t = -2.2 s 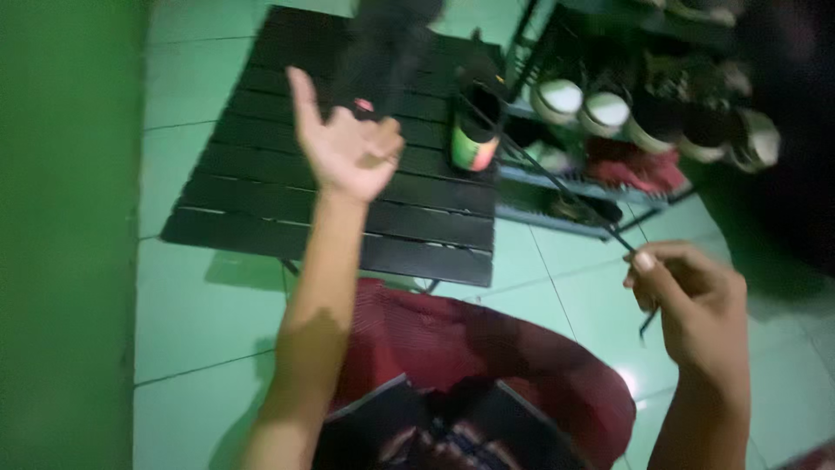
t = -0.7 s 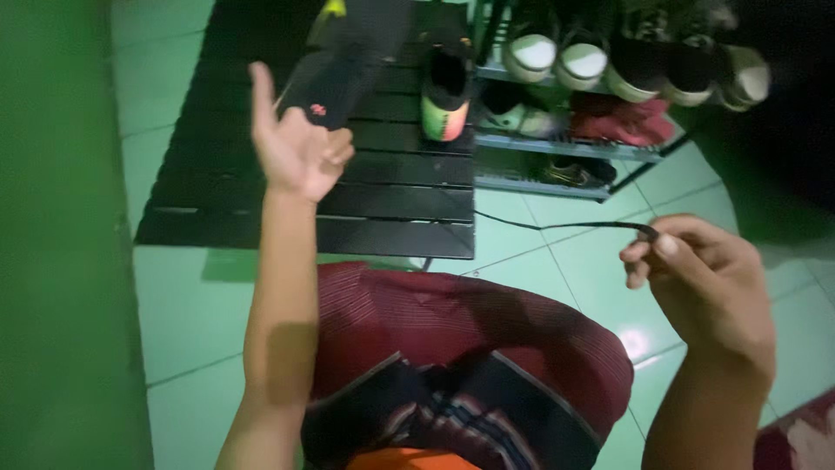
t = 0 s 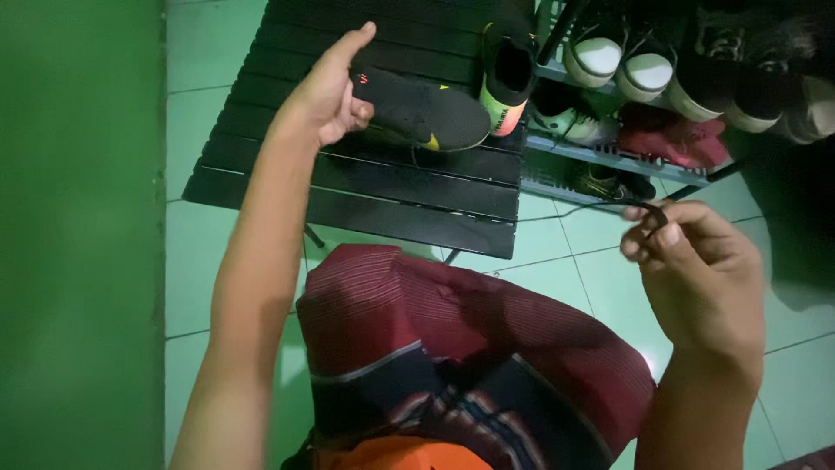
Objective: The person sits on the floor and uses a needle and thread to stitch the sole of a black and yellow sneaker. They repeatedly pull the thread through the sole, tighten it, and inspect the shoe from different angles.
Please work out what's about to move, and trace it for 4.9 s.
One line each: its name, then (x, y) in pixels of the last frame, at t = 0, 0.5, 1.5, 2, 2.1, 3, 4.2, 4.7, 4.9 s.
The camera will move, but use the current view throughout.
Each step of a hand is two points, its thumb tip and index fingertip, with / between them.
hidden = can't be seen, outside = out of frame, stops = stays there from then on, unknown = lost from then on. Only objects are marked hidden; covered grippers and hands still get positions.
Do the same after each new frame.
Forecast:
black and yellow soccer shoe: (411, 110) (400, 96) (418, 113) (413, 129) (413, 129) (416, 104) (411, 94) (424, 132) (441, 157)
black shoelace: (574, 210) (551, 208) (497, 190) (519, 166) (521, 161) (508, 177) (609, 250) (456, 199) (422, 241)
left hand: (370, 27)/(381, 55) (362, 36)/(376, 54) (395, 88)/(405, 97) (522, 176)/(517, 165) (517, 175)/(510, 167) (408, 83)/(398, 93) (392, 73)/(390, 68) (417, 103)/(427, 94) (446, 126)/(455, 118)
right hand: (668, 227)/(651, 225) (625, 203)/(617, 195) (557, 157)/(551, 150) (539, 163)/(529, 155) (535, 159)/(527, 153) (627, 143)/(623, 130) (745, 220)/(752, 215) (519, 170)/(530, 168) (469, 158)/(478, 159)

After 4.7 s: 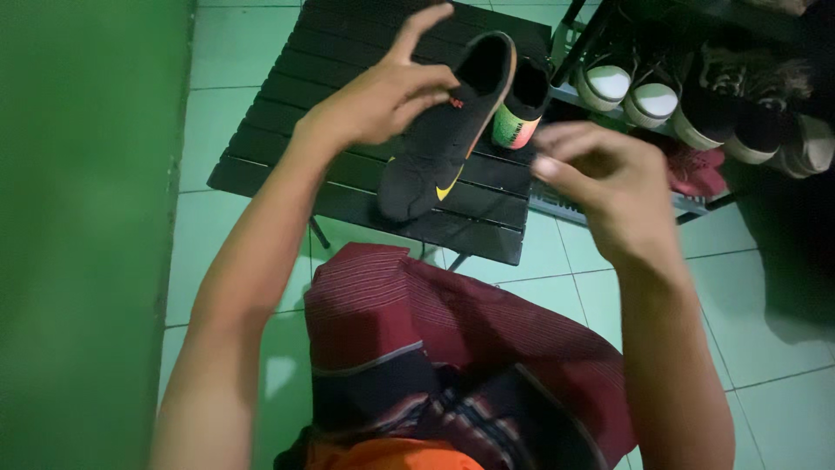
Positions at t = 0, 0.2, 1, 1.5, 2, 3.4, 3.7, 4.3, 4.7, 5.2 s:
black and yellow soccer shoe: (446, 131) (461, 155) (475, 147) (495, 107) (489, 110) (498, 115) (494, 112) (493, 133) (501, 135) (482, 124)
black shoelace: (476, 196) (438, 236) (448, 232) (463, 232) (460, 234) (456, 248) (453, 249) (459, 242) (457, 244) (443, 223)
left hand: (441, 103)/(451, 94) (468, 126)/(477, 119) (452, 175)/(444, 134) (467, 170)/(453, 117) (463, 180)/(445, 127) (461, 187)/(452, 137) (457, 187)/(446, 137) (455, 192)/(456, 140) (459, 181)/(454, 143) (442, 166)/(434, 139)
right hand: (539, 170)/(550, 169) (489, 158)/(498, 159) (521, 130)/(526, 135) (485, 171)/(491, 168) (475, 177)/(480, 178) (475, 179)/(481, 174) (471, 174)/(477, 167) (474, 184)/(477, 188) (472, 181)/(472, 183) (451, 169)/(458, 162)

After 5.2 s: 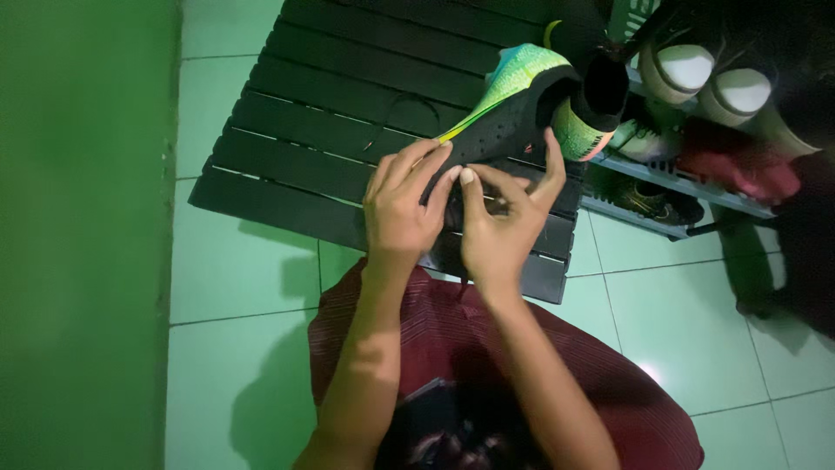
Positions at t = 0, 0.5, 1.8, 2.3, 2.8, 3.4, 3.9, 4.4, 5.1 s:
black and yellow soccer shoe: (498, 124) (488, 119) (489, 130) (489, 132) (481, 130) (480, 147) (480, 149) (475, 171) (464, 115)
black shoelace: (457, 232) (456, 224) (453, 218) (450, 221) (449, 225) (463, 145) (452, 201) (444, 228) (449, 173)
left hand: (454, 171)/(445, 142) (448, 166)/(439, 143) (445, 171)/(441, 151) (444, 175)/(440, 152) (439, 172)/(434, 152) (448, 175)/(442, 152) (449, 176)/(443, 150) (449, 179)/(435, 147) (405, 132)/(383, 103)
right hand: (465, 173)/(472, 165) (462, 171)/(466, 165) (456, 171)/(456, 168) (456, 169)/(460, 169) (452, 168)/(457, 140) outside/(506, 5) (504, 57)/(501, 7) (519, 190)/(479, 128) (554, 145)/(536, 101)

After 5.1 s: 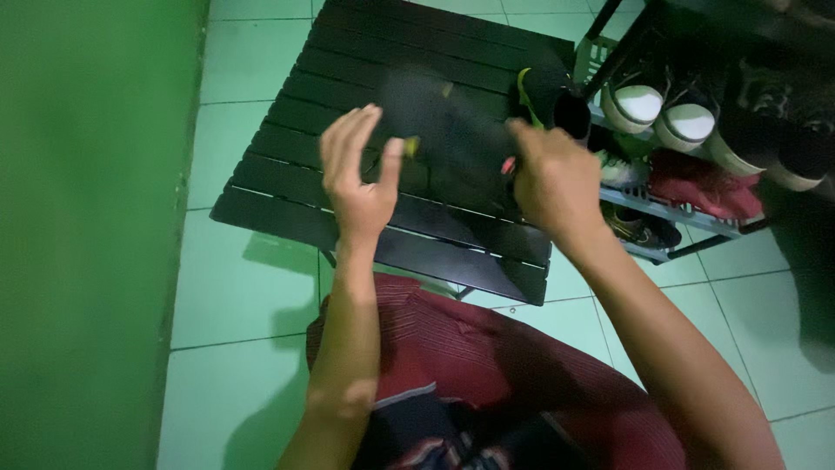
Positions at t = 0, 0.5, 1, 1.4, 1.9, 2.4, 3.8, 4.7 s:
black and yellow soccer shoe: (450, 133) (510, 76) (523, 85) (506, 87) (511, 100) (460, 87) (495, 90) (571, 110)
black shoelace: (437, 183) (447, 133) (429, 148) (420, 141) (512, 136) (525, 191) (508, 186) (443, 145)
left hand: (399, 145)/(379, 120) (487, 175)/(490, 170) (508, 192)/(486, 163) (468, 162)/(465, 177) (453, 168)/(439, 185) (415, 151)/(403, 167) (441, 165)/(430, 179) (465, 175)/(482, 198)
right hand: (529, 159)/(511, 121) (544, 141)/(565, 92) (519, 169)/(550, 126) (483, 189)/(518, 147) (514, 151)/(515, 164) (573, 208)/(570, 219) (568, 139)/(558, 116) (636, 106)/(601, 95)

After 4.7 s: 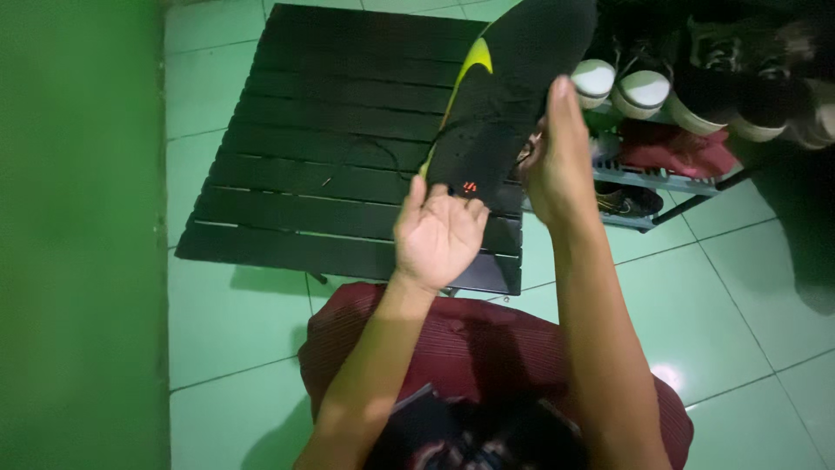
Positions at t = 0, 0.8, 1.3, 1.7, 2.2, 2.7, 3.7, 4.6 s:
black and yellow soccer shoe: (502, 98) (504, 112) (476, 107) (453, 95) (381, 87) (364, 93) (396, 102) (413, 107)
black shoelace: (385, 150) (382, 158) (503, 151) (493, 155) (533, 143) (570, 160) (571, 245) (508, 253)
left hand: (413, 176)/(432, 196) (409, 190)/(436, 211) (393, 186)/(423, 205) (365, 178)/(399, 200) (315, 174)/(355, 179) (301, 173)/(341, 174) (338, 172)/(365, 181) (358, 181)/(379, 188)
right hand: (561, 84)/(532, 79) (501, 129)/(510, 121) (518, 144)/(507, 147) (508, 157)/(507, 163) (595, 168)/(594, 170) (718, 214)/(713, 226) (734, 235)/(736, 241) (539, 204)/(548, 189)

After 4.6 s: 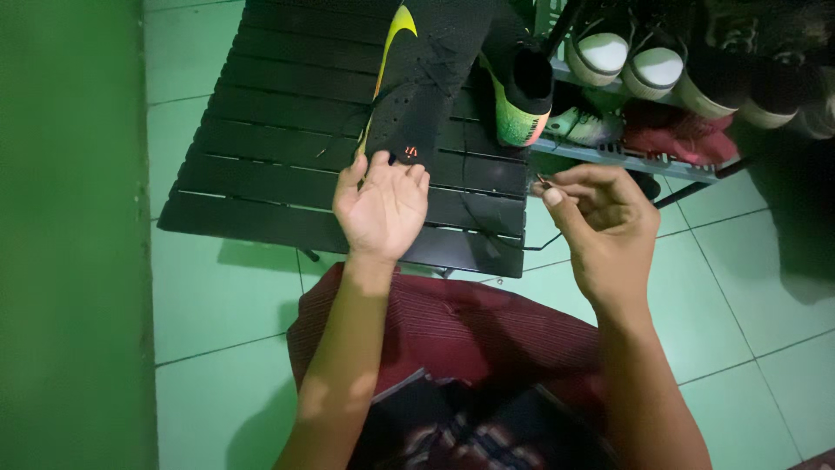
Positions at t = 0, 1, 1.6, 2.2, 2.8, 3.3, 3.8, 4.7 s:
black and yellow soccer shoe: (420, 81) (461, 111) (456, 116) (471, 127) (472, 132) (466, 135) (459, 130) (435, 154)
black shoelace: (515, 243) (470, 152) (468, 149) (457, 163) (454, 163) (454, 162) (450, 166) (455, 146)
left hand: (358, 160)/(380, 168) (418, 161)/(429, 189) (427, 164)/(428, 205) (427, 165)/(440, 158) (436, 164)/(443, 153) (441, 164)/(443, 150) (439, 159)/(444, 149) (425, 157)/(438, 165)
right hand: (551, 192)/(561, 176) (477, 154)/(481, 154) (475, 148)/(481, 148) (464, 165)/(467, 165) (463, 167)/(467, 166) (465, 165)/(472, 166) (454, 178)/(456, 160) (461, 134)/(456, 103)

